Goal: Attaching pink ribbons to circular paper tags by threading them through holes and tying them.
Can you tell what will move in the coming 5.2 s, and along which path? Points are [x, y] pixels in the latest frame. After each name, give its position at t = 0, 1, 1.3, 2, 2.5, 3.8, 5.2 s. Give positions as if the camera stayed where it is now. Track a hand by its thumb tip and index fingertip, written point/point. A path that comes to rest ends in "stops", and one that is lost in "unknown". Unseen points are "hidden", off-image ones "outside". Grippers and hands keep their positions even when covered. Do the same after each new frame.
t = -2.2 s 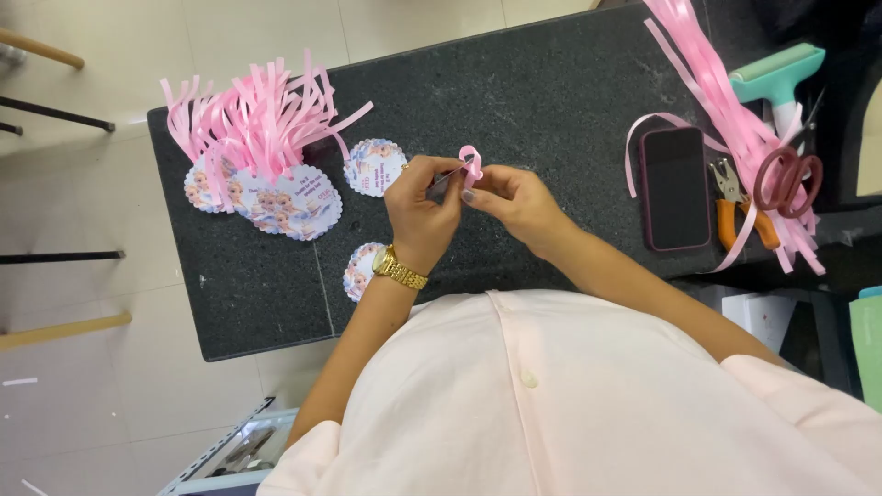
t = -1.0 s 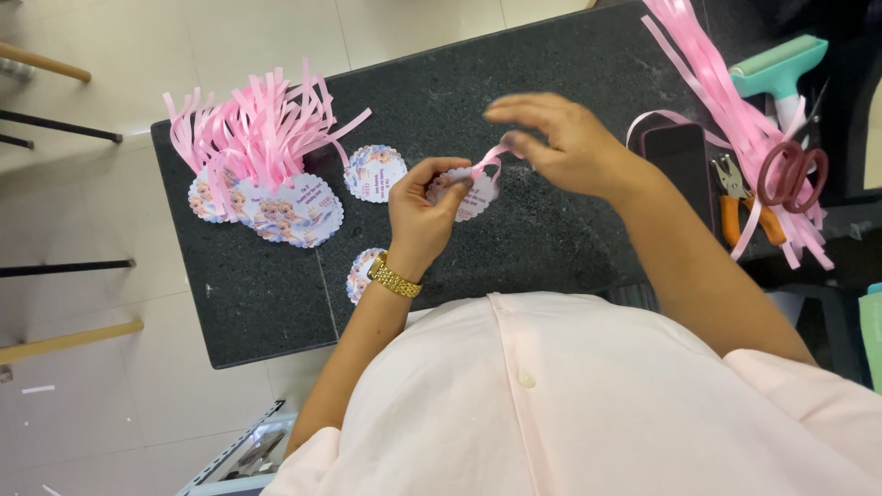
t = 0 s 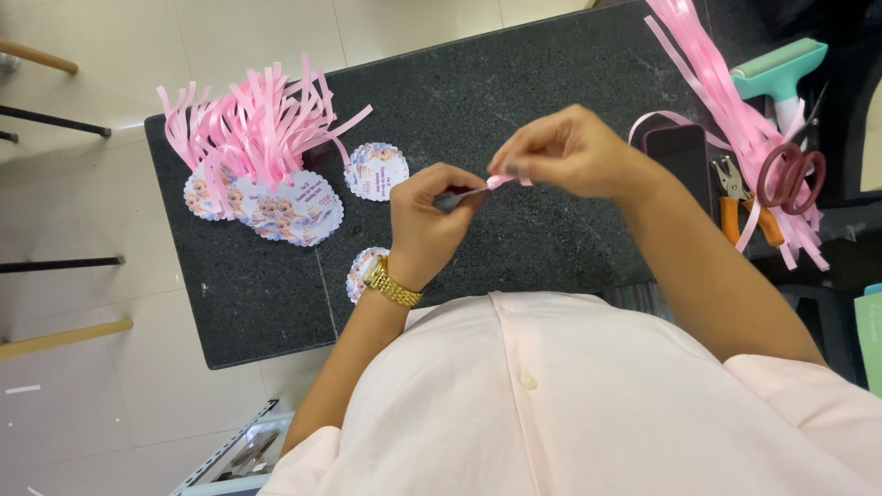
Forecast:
pink ribbon strip: [502, 179] [495, 187] [493, 184] [503, 173] [497, 172] [483, 191] [487, 148]
left hand: [481, 190]/[485, 187] [462, 180]/[473, 189] [452, 177]/[465, 187] [477, 189]/[468, 179] [470, 183]/[469, 171] [456, 184]/[466, 187] [474, 189]/[457, 163]
right hand: [504, 172]/[497, 178] [496, 163]/[483, 161] [494, 184]/[490, 183] [489, 174]/[482, 169] [476, 173]/[493, 178] [487, 163]/[471, 167] [494, 135]/[493, 141]

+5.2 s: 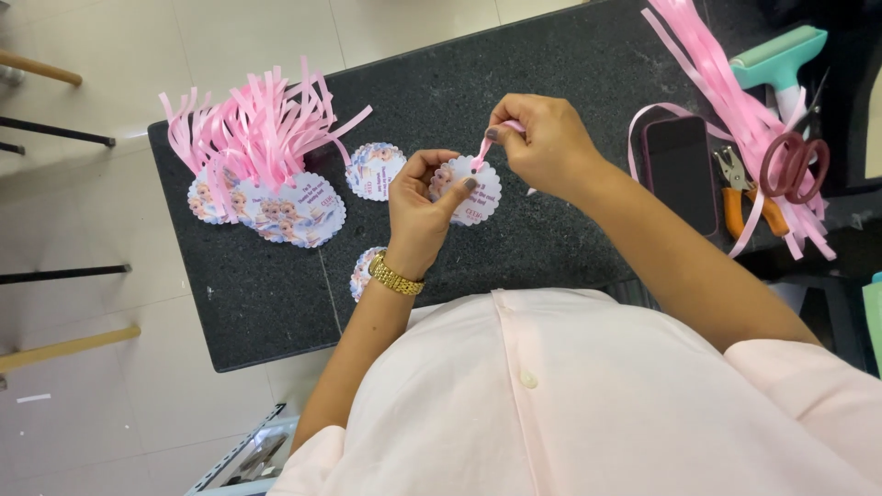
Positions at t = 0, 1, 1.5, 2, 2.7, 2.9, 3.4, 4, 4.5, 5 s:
round scalloped paper tag: [466, 190] [273, 219] [280, 247] stops
pink ribbon strip: [489, 141] [270, 173] [267, 205] stops
pink ribbon strip: hidden hidden [702, 50] [671, 85] [467, 175] [471, 164] [497, 126] [499, 96] [492, 104] [499, 171]
left hand: [477, 183]/[459, 158] [280, 206]/[260, 178] [340, 183]/[308, 157] [463, 193]/[462, 180] [447, 163]/[470, 137] [458, 169]/[463, 177] [491, 144]/[497, 151] [493, 119]/[501, 129] [487, 128]/[492, 138] [496, 186]/[486, 196]
right hand: [496, 129]/[495, 135] [710, 71]/[708, 74] [708, 72]/[701, 72] [720, 74]/[740, 80] [481, 158]/[484, 167] [490, 162]/[491, 173] [500, 104]/[504, 92] [504, 24]/[498, 23] [502, 37]/[499, 40] [506, 126]/[506, 121]

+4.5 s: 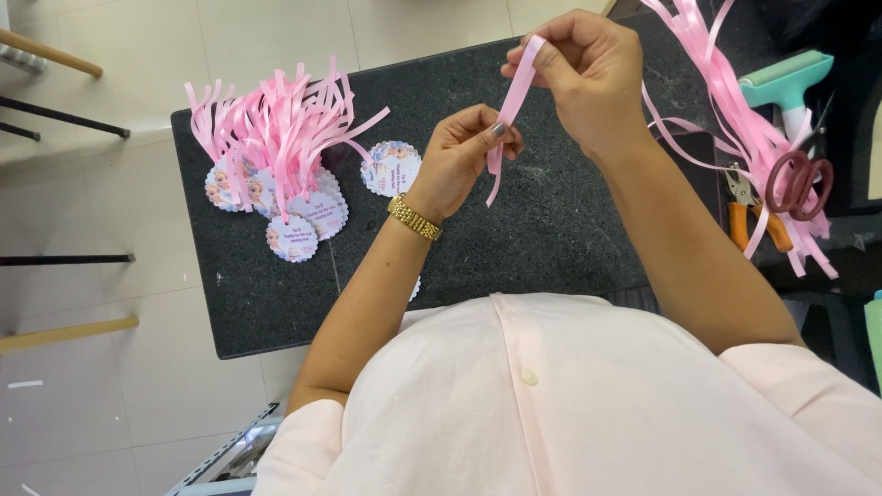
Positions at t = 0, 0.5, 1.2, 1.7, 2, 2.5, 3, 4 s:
round scalloped paper tag: [390, 168] [390, 168] [390, 168] [390, 168] [399, 164] [397, 164] [412, 158] [478, 173]
pink ribbon strip: [511, 105] [513, 172] [498, 182] [489, 211] [475, 229] [488, 233] [479, 228] [473, 178]
left hand: [505, 128]/[509, 137] [509, 186]/[499, 195] [493, 190]/[491, 199] [451, 190]/[449, 191] [423, 178]/[407, 163] [422, 175]/[408, 165] [405, 178]/[414, 167] [474, 189]/[460, 164]
right hand: [525, 41]/[522, 44] [522, 129]/[522, 123] [545, 121]/[530, 132] [486, 178]/[486, 165] [481, 191]/[480, 179] [486, 189]/[487, 181] [466, 196]/[464, 187] [474, 175]/[478, 172]

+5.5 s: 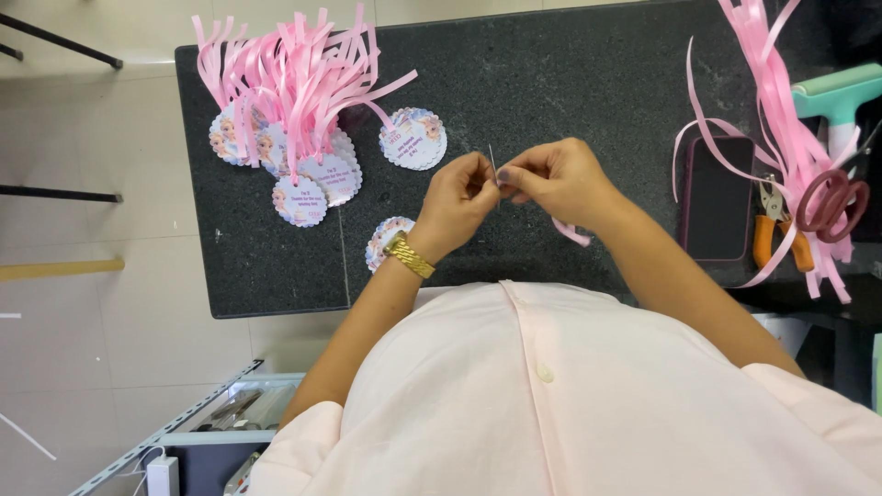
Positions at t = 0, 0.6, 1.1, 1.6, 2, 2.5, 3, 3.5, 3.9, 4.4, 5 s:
round scalloped paper tag: [492, 168] [497, 153] [491, 156] [490, 160] [484, 160] [485, 190] [501, 188] [505, 183] [510, 177] [503, 179] [495, 196]
pink ribbon strip: [558, 220] [532, 205] [529, 212] [527, 214] [507, 198] [499, 230] [516, 225] [526, 181] [543, 141] [507, 140] [512, 174]
left hand: [496, 184]/[492, 189] [501, 171]/[483, 148] [499, 171]/[491, 153] [493, 174]/[487, 150] [482, 174]/[484, 161] [503, 187]/[506, 163] [505, 181]/[515, 160] [511, 188]/[523, 154] [512, 186]/[518, 163] [513, 178]/[508, 176] [515, 179]/[506, 160]
right hand: [505, 175]/[501, 178] [520, 160]/[515, 137] [514, 164]/[506, 150] [513, 167]/[504, 154] [495, 190]/[489, 168] [491, 194]/[486, 178] [507, 209]/[507, 173] [532, 176]/[523, 175] [519, 180]/[527, 185] [522, 173]/[528, 178] [519, 182]/[515, 177]

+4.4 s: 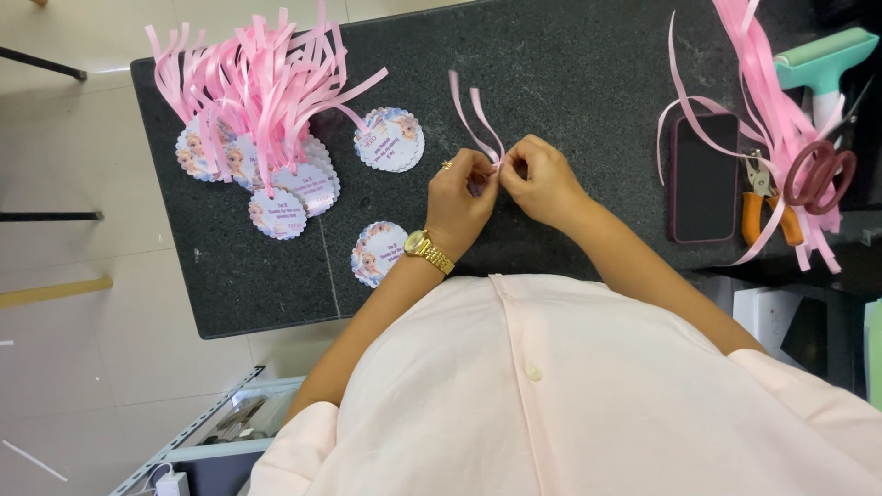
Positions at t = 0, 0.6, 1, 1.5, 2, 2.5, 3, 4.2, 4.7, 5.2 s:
round scalloped paper tag: [482, 179] [476, 197] [471, 181] [506, 198] [495, 200] [482, 196] [453, 161] [473, 168] [453, 152] [465, 168]
pink ribbon strip: [485, 136] [492, 172] [495, 174] [501, 167] [497, 167] [527, 130] [518, 195] [496, 191] [489, 177] [532, 130]
left hand: [494, 176]/[488, 175] [496, 177]/[485, 159] [491, 178]/[483, 154] [500, 186]/[490, 154] [503, 186]/[490, 173] [488, 187]/[484, 181] [449, 164]/[460, 164] [469, 166]/[480, 172] [447, 154]/[455, 158] [474, 163]/[482, 170]
right hand: [503, 168]/[510, 173] [501, 179]/[496, 174] [494, 188]/[491, 175] [500, 167]/[499, 170] [504, 155]/[500, 162] [552, 109]/[554, 126] [589, 136]/[585, 181] [489, 158]/[483, 165] [490, 179]/[486, 196] [542, 121]/[533, 145]

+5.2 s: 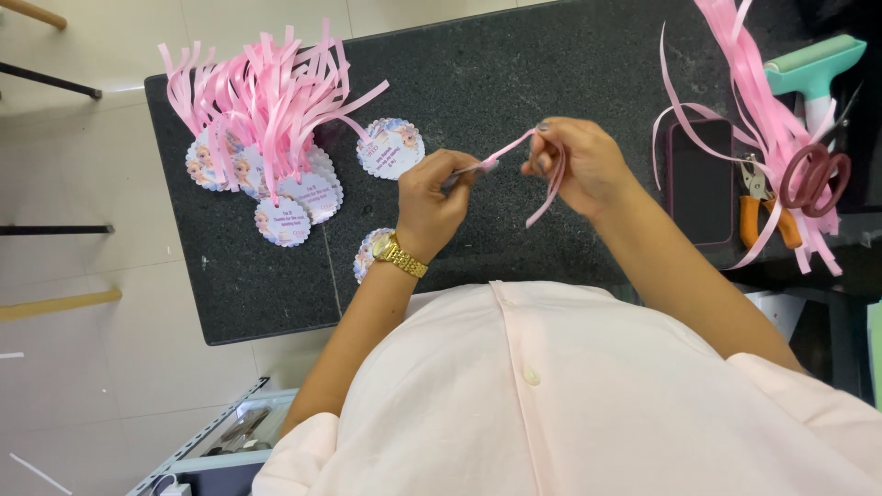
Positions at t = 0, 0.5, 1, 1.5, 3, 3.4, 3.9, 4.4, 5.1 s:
round scalloped paper tag: [464, 172] [469, 194] [466, 185] [480, 190] [455, 184] [457, 207] [334, 189] [288, 216] [288, 216]
pink ribbon strip: [529, 135] [503, 194] [508, 207] [495, 201] [492, 166] [473, 168] [316, 136] hidden hidden
pink ribbon strip: [677, 110] [677, 110] [677, 110] [677, 110] [677, 110] [677, 110] [677, 106] [624, 115] [528, 87]
left hand: [473, 168]/[480, 174] [468, 174]/[472, 181] [480, 178]/[482, 173] [476, 187]/[486, 196] [472, 179]/[467, 173] [465, 197]/[473, 189] [337, 184]/[324, 132] [404, 149]/[386, 114] [514, 87]/[534, 96]
right hand: [538, 126]/[530, 150] [478, 174]/[477, 171] [491, 178]/[484, 166] [492, 176]/[495, 187] [491, 165]/[483, 169] [483, 163]/[484, 169] [670, 125]/[677, 106] [620, 139]/[616, 132] [532, 81]/[527, 90]

